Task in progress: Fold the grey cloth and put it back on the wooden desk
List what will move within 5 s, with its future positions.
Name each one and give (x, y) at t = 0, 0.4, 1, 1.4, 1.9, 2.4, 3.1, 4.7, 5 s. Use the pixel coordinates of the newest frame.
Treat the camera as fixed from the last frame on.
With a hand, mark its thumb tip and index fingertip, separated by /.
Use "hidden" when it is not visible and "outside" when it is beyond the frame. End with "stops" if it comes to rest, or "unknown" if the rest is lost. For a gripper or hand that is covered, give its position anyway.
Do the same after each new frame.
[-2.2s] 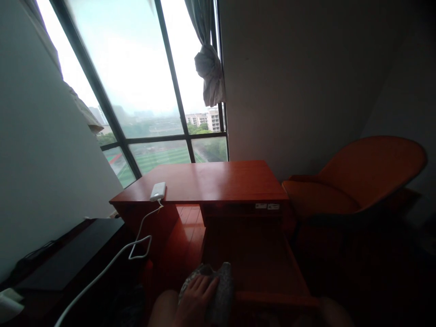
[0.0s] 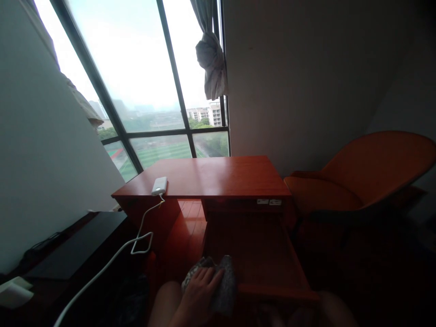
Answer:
grey patterned cloth: (214, 281) (229, 283) (284, 276) (284, 284) (319, 281) (298, 250) (279, 224) (297, 247) (294, 232)
left hand: (212, 308)/(224, 271) (248, 317)/(244, 274) outside/(305, 298) (202, 277)/(200, 264) (200, 275)/(198, 268) stops

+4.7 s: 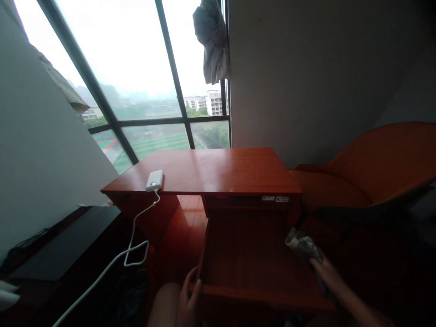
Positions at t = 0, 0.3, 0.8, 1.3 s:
grey patterned cloth: (305, 247) (302, 230) (318, 265) (325, 280)
right hand: (310, 256)/(308, 248) (299, 232)/(296, 236) (317, 271)/(313, 273) (326, 291)/(324, 297)

